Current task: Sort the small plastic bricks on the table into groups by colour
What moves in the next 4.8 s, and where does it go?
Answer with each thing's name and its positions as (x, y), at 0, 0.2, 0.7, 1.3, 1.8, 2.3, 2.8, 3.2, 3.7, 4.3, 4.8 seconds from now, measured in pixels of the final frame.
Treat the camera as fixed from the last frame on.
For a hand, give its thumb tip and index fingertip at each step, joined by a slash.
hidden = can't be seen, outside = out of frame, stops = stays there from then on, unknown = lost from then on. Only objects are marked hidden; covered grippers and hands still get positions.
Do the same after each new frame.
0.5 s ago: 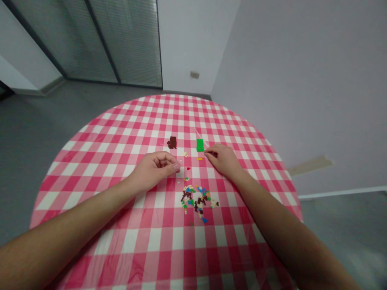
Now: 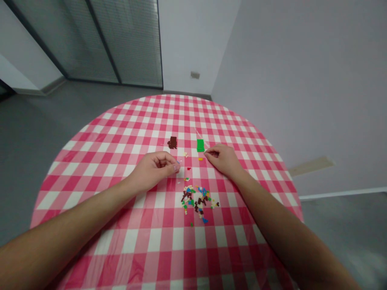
small green brick: (187, 180) (187, 180) (187, 180) (187, 180) (187, 180) (187, 180) (187, 180) (186, 179) (187, 185) (205, 153) (205, 154)
left hand: (181, 167)/(176, 168) (181, 167)/(176, 168) (181, 167)/(176, 169) (181, 169)/(177, 170) (181, 168)/(177, 171) (182, 169)/(177, 171) (184, 179)/(183, 183) (182, 181)/(187, 182) (186, 186)/(187, 190) (184, 184)/(187, 185) (182, 182)/(183, 188)
right hand: (206, 153)/(204, 155) (206, 153)/(204, 155) (206, 154)/(203, 154) (206, 152)/(204, 153) (206, 152)/(204, 152) (206, 153)/(205, 154) (206, 152)/(204, 154) (190, 180)/(184, 180) (190, 187)/(189, 188) (205, 154)/(204, 156) (208, 155)/(205, 156)

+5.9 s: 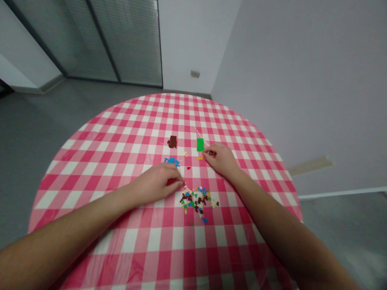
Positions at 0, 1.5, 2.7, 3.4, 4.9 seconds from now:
left hand: (182, 182)/(183, 186) (183, 182)/(184, 187) (182, 183)/(184, 187) (178, 183)/(182, 187) (165, 154)/(165, 157)
right hand: (204, 153)/(203, 155) (204, 153)/(204, 155) (206, 152)/(204, 146) (205, 185)/(200, 190) (202, 194)/(197, 196)

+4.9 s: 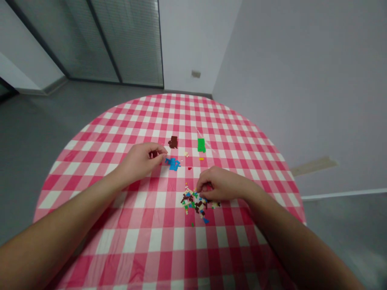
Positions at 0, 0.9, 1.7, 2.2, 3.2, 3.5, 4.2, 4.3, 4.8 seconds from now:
small white brick: (197, 192) (193, 169) (187, 178) (180, 168) (160, 152) (158, 151) (157, 151) (157, 151) hidden
left hand: (165, 155)/(166, 157) (167, 156)/(170, 156) (188, 178)/(188, 179) (179, 168)/(180, 169) (160, 150)/(160, 152) (158, 150)/(159, 153) (157, 144)/(157, 144) (154, 139)/(155, 142) (173, 157)/(174, 159)
right hand: (203, 194)/(198, 196) (193, 171)/(194, 170) (188, 180)/(201, 174) (188, 178)/(199, 173) (192, 176)/(201, 171) (192, 177)/(196, 176) (185, 187)/(186, 191) (186, 187)/(188, 191) (193, 177)/(192, 182)

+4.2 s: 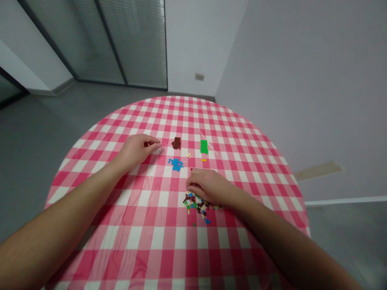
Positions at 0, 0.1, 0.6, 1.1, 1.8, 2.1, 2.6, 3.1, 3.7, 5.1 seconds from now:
small white brick: hidden hidden hidden hidden (195, 190) (194, 171) (191, 173) (188, 170) (158, 151) (157, 151)
left hand: (161, 145)/(160, 145) (159, 140)/(160, 143) (176, 158)/(177, 160) (179, 164)/(180, 167) (180, 167)/(182, 170) (185, 172)/(186, 173) (190, 174)/(191, 175) (187, 171)/(187, 172) (156, 149)/(154, 151) (152, 151)/(156, 152)
right hand: (188, 188)/(189, 192) (188, 187)/(190, 191) (195, 178)/(194, 182) (199, 190)/(193, 193) (201, 191)/(197, 196) (196, 174)/(194, 176) (190, 173)/(190, 175) (192, 170)/(186, 171) (199, 163)/(193, 162) (199, 163)/(194, 161)

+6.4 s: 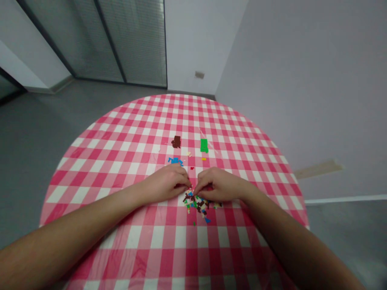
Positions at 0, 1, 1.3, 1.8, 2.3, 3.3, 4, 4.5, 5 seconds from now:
small white brick: (190, 188) (157, 140) (158, 142) hidden hidden hidden hidden hidden hidden
small white brick: hidden hidden hidden hidden hidden hidden hidden (208, 202) (192, 178)
left hand: (189, 187)/(191, 191) (154, 140)/(157, 142) (152, 142)/(156, 140) (153, 145)/(160, 145) (157, 146)/(162, 145) (179, 189)/(183, 196) (179, 189)/(181, 195) (179, 188)/(182, 194) (191, 179)/(193, 182)
right hand: (202, 194)/(193, 199) (201, 189)/(195, 188) (199, 189)/(194, 186) (199, 189)/(195, 186) (203, 187)/(199, 187) (220, 206)/(214, 211) (220, 204)/(214, 208) (214, 204)/(209, 208) (195, 179)/(192, 179)

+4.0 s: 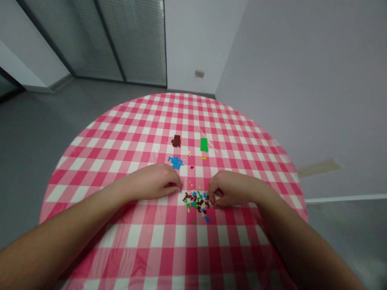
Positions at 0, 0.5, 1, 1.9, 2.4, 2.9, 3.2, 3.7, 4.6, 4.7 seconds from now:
small white brick: hidden (208, 201) (192, 177) (194, 176) (193, 176) (156, 146) (157, 147) hidden hidden hidden
left hand: (178, 188)/(181, 194) (179, 187)/(182, 193) (191, 178)/(193, 181) (194, 178)/(193, 179) (193, 178)/(194, 177) (154, 146)/(154, 151) (154, 147)/(156, 151) (172, 163)/(174, 168) (184, 197)/(190, 206) (185, 199)/(189, 206)
right hand: (220, 203)/(213, 207) (213, 203)/(209, 207) (195, 178)/(192, 178) (195, 177)/(193, 179) (194, 176)/(191, 178) (200, 165)/(195, 163) (200, 165)/(195, 163) (199, 171)/(194, 170) (198, 175)/(194, 175) (198, 175)/(194, 175)

